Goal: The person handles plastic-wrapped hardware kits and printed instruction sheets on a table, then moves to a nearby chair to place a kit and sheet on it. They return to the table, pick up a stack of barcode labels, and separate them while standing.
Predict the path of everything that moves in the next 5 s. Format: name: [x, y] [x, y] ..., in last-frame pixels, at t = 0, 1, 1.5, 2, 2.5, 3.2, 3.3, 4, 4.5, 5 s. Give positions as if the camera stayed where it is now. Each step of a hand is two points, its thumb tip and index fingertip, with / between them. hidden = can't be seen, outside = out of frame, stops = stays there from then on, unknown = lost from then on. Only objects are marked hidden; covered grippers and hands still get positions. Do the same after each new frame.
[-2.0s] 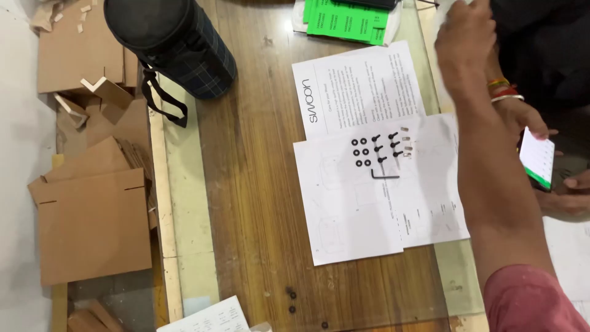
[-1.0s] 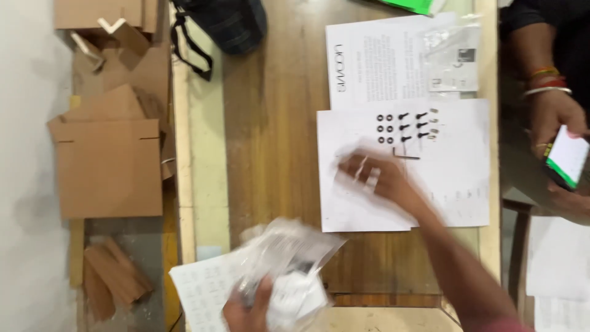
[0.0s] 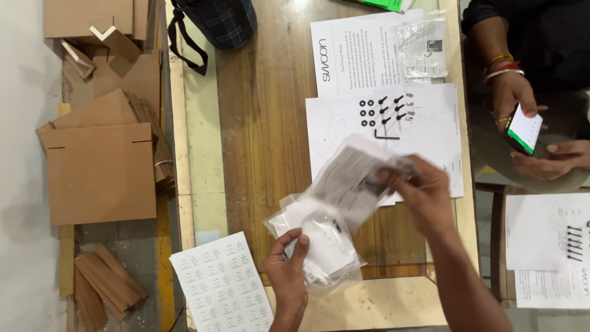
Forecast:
clear plastic kit packet with leaflet: [355, 180] [384, 10] [379, 43] [376, 56] stops
clear plastic kit packets with white leaflets: [315, 244] [299, 252] [299, 248] [299, 247] [299, 246] [301, 295] [293, 315] outside outside outside
left hand: [305, 239]/[302, 232] [288, 252]/[283, 249] [288, 249]/[283, 246] [287, 248]/[283, 246] [291, 248]/[287, 245] [292, 297]/[288, 285] [288, 315]/[285, 302] outside outside outside
right hand: [381, 174]/[379, 171] outside [397, 55]/[390, 48] [407, 78]/[389, 77] [416, 60]/[399, 56] [335, 292]/[334, 255] [325, 306]/[333, 265] outside outside outside

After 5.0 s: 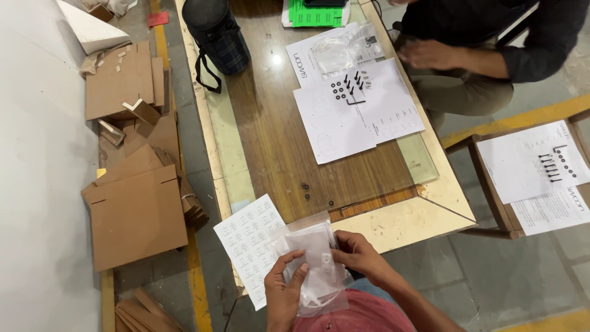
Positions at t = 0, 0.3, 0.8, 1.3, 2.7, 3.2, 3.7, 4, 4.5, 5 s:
clear plastic kit packet with leaflet: hidden hidden hidden hidden hidden hidden hidden hidden [403, 246] [523, 234]
clear plastic kit packets with white leaflets: [312, 266] [315, 265] [317, 271] [318, 272] [321, 272] [322, 273] [322, 274] [322, 272] [335, 255] [449, 224]
left hand: [307, 266]/[304, 254] [310, 268]/[308, 255] [311, 272]/[309, 259] [313, 274]/[311, 260] [317, 274]/[314, 259] [318, 275]/[316, 260] [318, 276]/[315, 262] [313, 274]/[310, 256] [327, 256]/[323, 237] [449, 231]/[443, 213]
right hand: [328, 253]/[324, 251] [334, 256]/[327, 250] [336, 260]/[328, 254] [337, 262]/[330, 254] [342, 261]/[334, 252] [343, 261]/[335, 253] [343, 263]/[334, 254] [344, 261]/[338, 256] [425, 248]/[417, 245] [538, 245]/[534, 241]

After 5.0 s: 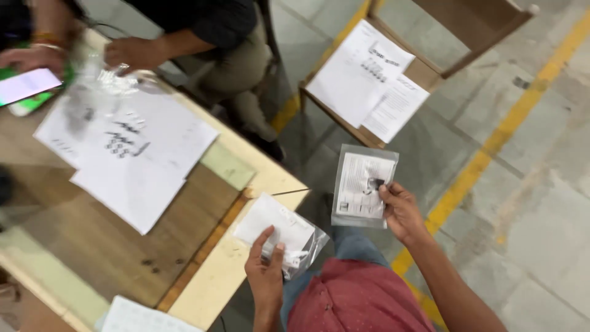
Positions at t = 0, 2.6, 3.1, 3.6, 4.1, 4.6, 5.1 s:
clear plastic kit packet with leaflet: [364, 186] [434, 75] [430, 78] [440, 67] [440, 67] [440, 53] [431, 41]
clear plastic kit packets with white leaflets: [280, 235] hidden hidden [397, 137] stops
Swoon wood care sheet: [396, 109] [396, 109] [396, 109] [396, 109] [396, 109] [396, 109] [420, 70]
right hand: [381, 187]/[378, 185] [444, 63]/[440, 62] [440, 64]/[437, 64] [435, 87]/[434, 83] [428, 84]/[434, 71] [427, 74]/[431, 63] [406, 103]/[416, 88]

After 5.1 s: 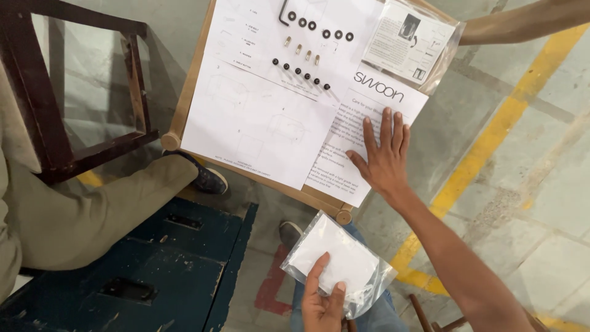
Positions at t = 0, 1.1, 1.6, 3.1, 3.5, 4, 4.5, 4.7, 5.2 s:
clear plastic kit packets with white leaflets: [337, 264] [326, 214] [341, 184] [348, 121] [340, 126] [345, 112] [345, 112] [346, 113] [364, 120]
Swoon wood care sheet: [369, 135] [359, 106] stops
left hand: [343, 283]/[328, 255] [334, 237]/[298, 210] [336, 219]/[293, 199] [337, 236]/[312, 215] [337, 237]/[313, 216] [335, 240]/[313, 219] stops
right hand: [349, 152]/[366, 119] [361, 204]/[354, 183] [373, 176]/[372, 166] [378, 113]/[380, 108] [365, 148]/[362, 146] [360, 148]/[354, 143] [356, 139]/[360, 124] [362, 114]/[374, 89] [383, 128]/[385, 126]

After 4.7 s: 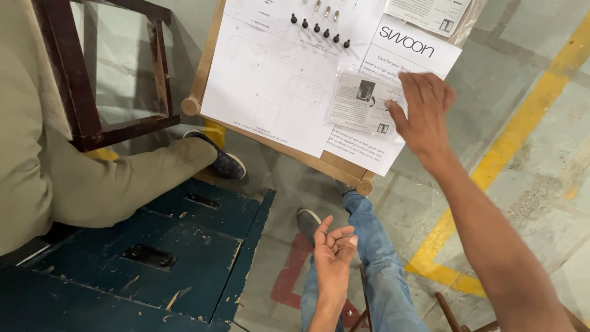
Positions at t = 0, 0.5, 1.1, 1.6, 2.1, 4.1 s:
clear plastic kit packets with white leaflets: [369, 104] [389, 111] [394, 97] [376, 92] [377, 92] [309, 288]
left hand: [354, 241]/[333, 217] [353, 240]/[334, 217] [351, 247]/[334, 225] [347, 248]/[330, 227] [348, 253]/[330, 232] unknown
right hand: [387, 105]/[400, 77] [409, 120]/[412, 118] [363, 120]/[369, 113] [359, 115]/[360, 117] [360, 118]/[357, 119] [313, 320]/[314, 295]

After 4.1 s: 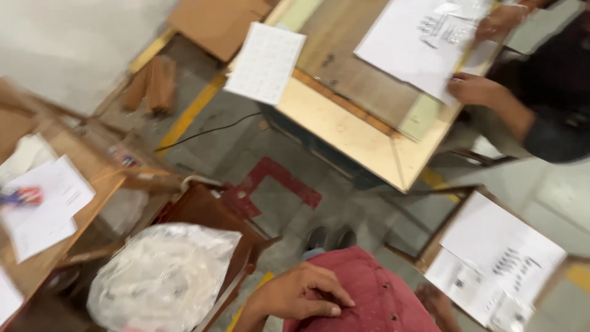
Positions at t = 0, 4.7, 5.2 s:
left hand: [336, 318]/[348, 307] outside outside

